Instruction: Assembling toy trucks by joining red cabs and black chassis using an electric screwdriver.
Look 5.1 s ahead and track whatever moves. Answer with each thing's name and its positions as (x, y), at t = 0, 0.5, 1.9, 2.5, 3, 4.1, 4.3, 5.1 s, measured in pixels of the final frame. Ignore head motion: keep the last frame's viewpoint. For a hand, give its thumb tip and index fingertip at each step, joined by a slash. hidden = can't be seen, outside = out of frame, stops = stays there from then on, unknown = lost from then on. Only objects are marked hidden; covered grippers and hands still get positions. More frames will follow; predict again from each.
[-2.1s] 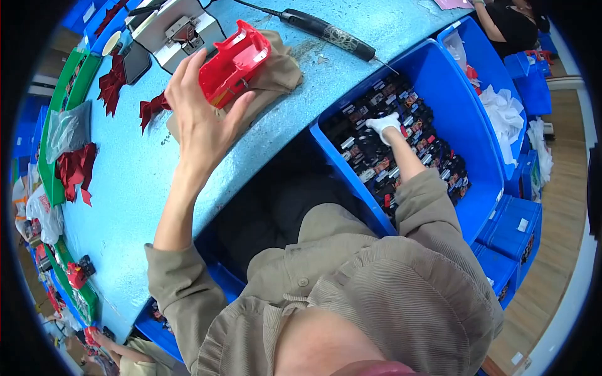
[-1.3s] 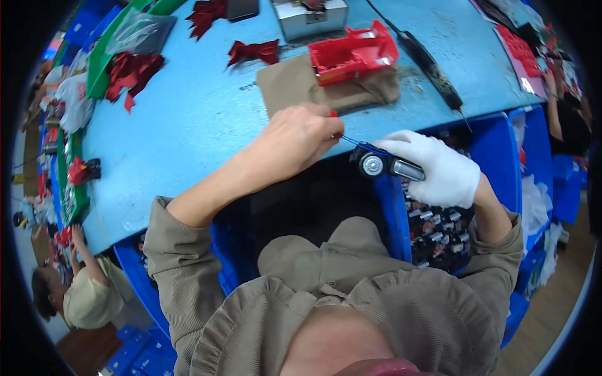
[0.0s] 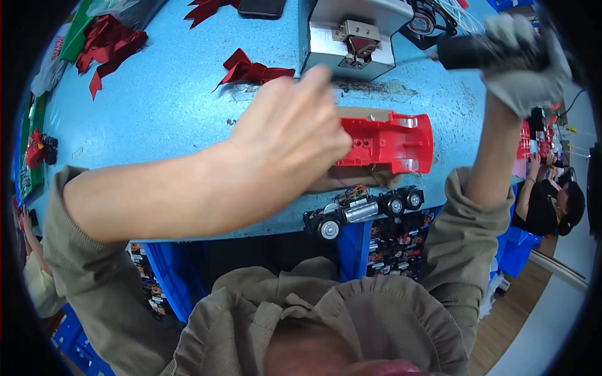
red toy truck cab: (384, 143) (384, 143) (395, 134) (391, 137) (386, 135) (370, 137) (364, 135) (359, 140)
black electric screwdriver: (499, 53) (443, 21) (458, 162) (463, 174) (463, 174) outside (474, 50) (478, 115)
left hand: (300, 135)/(305, 130) (262, 172)/(271, 166) (362, 154)/(368, 132) (362, 151)/(370, 132) (361, 143)/(369, 125) (350, 168)/(351, 121) (346, 165)/(346, 116) (352, 161)/(353, 117)
right hand: (553, 50)/(535, 43) outside (497, 177)/(505, 111) (494, 178)/(527, 116) (463, 161)/(488, 138) outside (496, 35)/(466, 36) (476, 102)/(487, 66)

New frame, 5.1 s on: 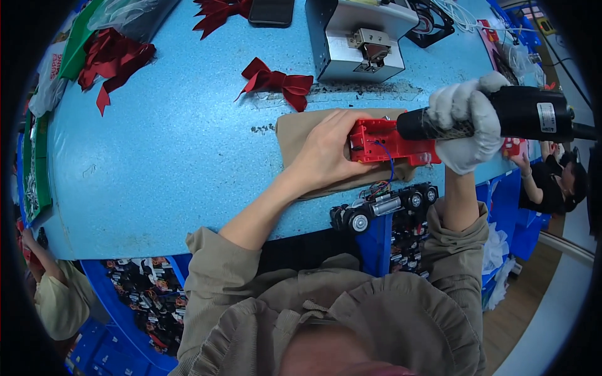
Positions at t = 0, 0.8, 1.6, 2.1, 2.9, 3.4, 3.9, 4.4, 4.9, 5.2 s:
red toy truck cab: (390, 142) (396, 137) (261, 197) (80, 148) (42, 161) stops
black wheeled truck chassis: (384, 206) (384, 206) (284, 252) (102, 157) (57, 161) stops
black electric screwdriver: (484, 115) (552, 149) (448, 151) stops
red toy truck cab: hidden hidden (519, 216) (519, 216) (486, 133) (418, 199) (402, 144) stops
black wheeled truck chassis: hidden hidden hidden hidden hidden hidden (410, 234) (462, 258) (429, 242) (396, 237)
left hand: (374, 160)/(373, 120) (368, 159)/(367, 117) (232, 233)/(247, 205) (110, 185)/(109, 157) (166, 201)/(164, 183) (396, 181)/(416, 169) (371, 136)/(389, 95) (383, 232)/(404, 199) (366, 202)/(361, 195) (345, 223)/(340, 212)
right hand: (482, 104)/(490, 73) (531, 124)/(534, 115) (313, 241)/(311, 251) (333, 222)/(326, 225) (488, 144)/(495, 135) (488, 219)/(493, 187) (403, 234)/(410, 229) (486, 271)/(488, 258) (450, 256)/(470, 234) (440, 247)/(436, 213)

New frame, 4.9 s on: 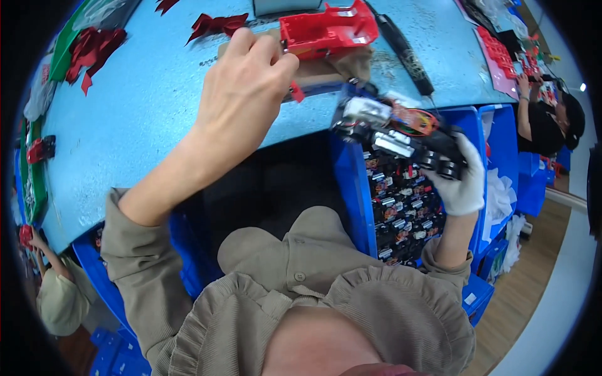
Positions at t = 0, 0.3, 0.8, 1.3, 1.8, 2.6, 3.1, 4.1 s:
black electric screwdriver: (405, 55) (405, 55) (405, 55) (405, 45) outside outside outside hidden
red toy truck cab: (328, 30) (328, 30) (328, 30) (328, 30) (350, 40) (358, 37) (357, 32) (353, 37)
black wheeled truck chassis: (397, 130) (357, 134) (347, 116) (339, 105) stops
left hand: (295, 79)/(284, 69) (293, 126)/(287, 117) (244, 49)/(245, 42) (297, 29)/(296, 25) (314, 50)/(313, 39) (324, 55)/(322, 38) (324, 54)/(328, 39) (315, 46)/(314, 42)
right hand: (437, 160)/(455, 133) (420, 148)/(410, 121) (413, 102)/(387, 103) (401, 60)/(412, 49) unknown

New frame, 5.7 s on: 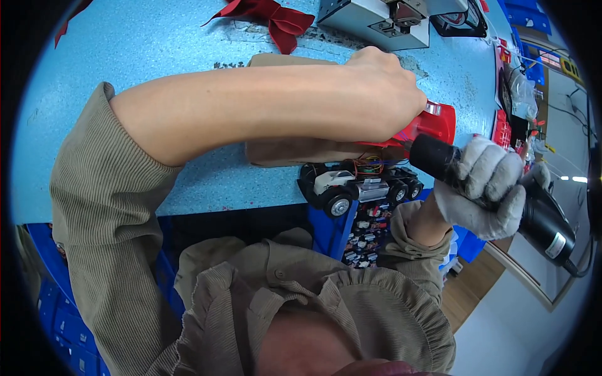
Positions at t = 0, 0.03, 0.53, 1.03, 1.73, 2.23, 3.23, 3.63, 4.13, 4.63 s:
black electric screwdriver: (494, 191) (494, 193) (489, 201) (542, 146) (524, 143) (538, 82) (500, 179) (499, 169) (516, 157) (493, 117)
red toy truck cab: (421, 127) (421, 127) (403, 125) (402, 123) (401, 123) (403, 122) (402, 126) (402, 126) (396, 123) (419, 159)
left hand: (378, 126)/(387, 105) (379, 127)/(389, 105) (375, 127)/(394, 94) (362, 148)/(387, 83) (366, 145)/(381, 90) (363, 145)/(378, 93) (359, 144)/(379, 89) (361, 144)/(382, 91) (363, 140)/(376, 88) (359, 137)/(371, 79)
right hand: (519, 199)/(550, 163) (520, 200)/(554, 165) (500, 207)/(530, 184) (589, 179)/(581, 159) (561, 178)/(562, 147) (574, 97)/(557, 86) (526, 182)/(516, 169) (523, 176)/(536, 147) (490, 106)/(525, 101) (476, 118)/(482, 116)

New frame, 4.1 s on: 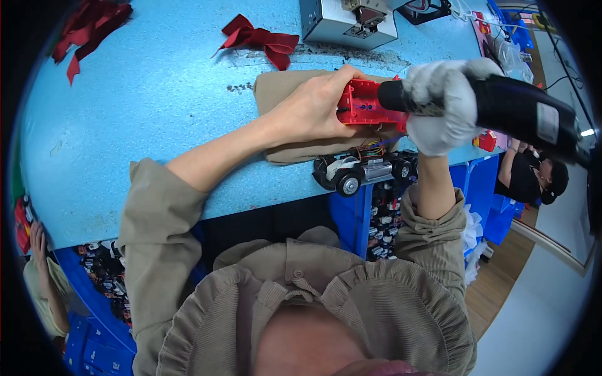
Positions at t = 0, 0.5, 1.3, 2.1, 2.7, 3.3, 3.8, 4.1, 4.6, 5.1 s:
black electric screwdriver: (480, 103) (476, 87) (426, 119) stops
red toy truck cab: (376, 105) (398, 124) (194, 175) (69, 171) hidden hidden hidden hidden hidden hidden
black wheeled truck chassis: (365, 169) (365, 169) (223, 197) (122, 182) (32, 173) stops
red toy truck cab: hidden (487, 138) (487, 138) (487, 138) (483, 126) (399, 101) (394, 104) (388, 111) stops
black wheeled truck chassis: hidden hidden hidden hidden hidden hidden hidden hidden (436, 199) (468, 289)
black wheeled truck chassis: hidden hidden hidden hidden hidden hidden hidden hidden (414, 195) (404, 240)
left hand: (362, 130)/(363, 85) (359, 130)/(358, 79) (192, 167)/(210, 150) (96, 183)/(91, 163) (145, 150)/(154, 122) (397, 135)/(378, 75) (378, 100)/(380, 94) (350, 130)/(401, 91) (333, 139)/(371, 107) (415, 263)/(406, 244)
right hand: (446, 71)/(472, 56) (460, 92)/(467, 89) (280, 146)/(284, 122) (165, 217)/(147, 223) (481, 130)/(494, 132) (489, 156)/(484, 141) (388, 188)/(407, 188) (395, 185)/(411, 179) (444, 195)/(444, 187) (481, 278)/(491, 264)

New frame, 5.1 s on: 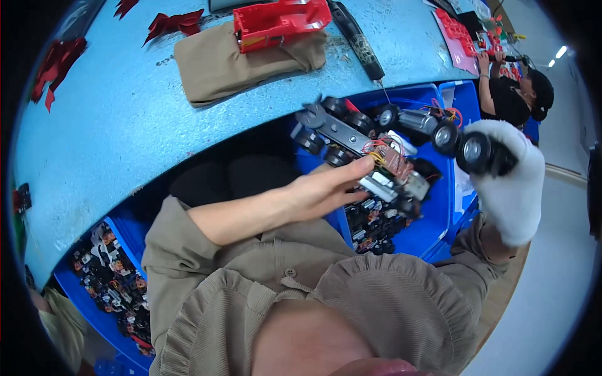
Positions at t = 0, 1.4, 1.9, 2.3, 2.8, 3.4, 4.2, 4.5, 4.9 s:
black electric screwdriver: (357, 41) (357, 41) (357, 41) (357, 41) (406, 19) outside outside outside outside
red toy truck cab: (281, 23) (281, 23) (281, 23) (281, 23) (281, 23) (294, 17) (301, 15) (302, 14) (271, 20)
black wheeled truck chassis: (442, 133) (301, 151) (299, 112) (278, 86) stops
black wheeled truck chassis: (365, 155) (134, 104) (125, 102) stops
left hand: (375, 163)/(373, 162) (135, 92)/(105, 116) (196, 84)/(196, 78) (204, 27)/(204, 19) (262, 23)/(265, 18) (268, 31)/(266, 30) (276, 47)/(280, 30) (275, 47)/(283, 29) (243, 29)/(250, 4)
right hand: (480, 161)/(480, 133) (395, 115)/(417, 97) (377, 101)/(401, 81) (352, 57)/(360, 32) (398, 4)/(398, 2) unknown

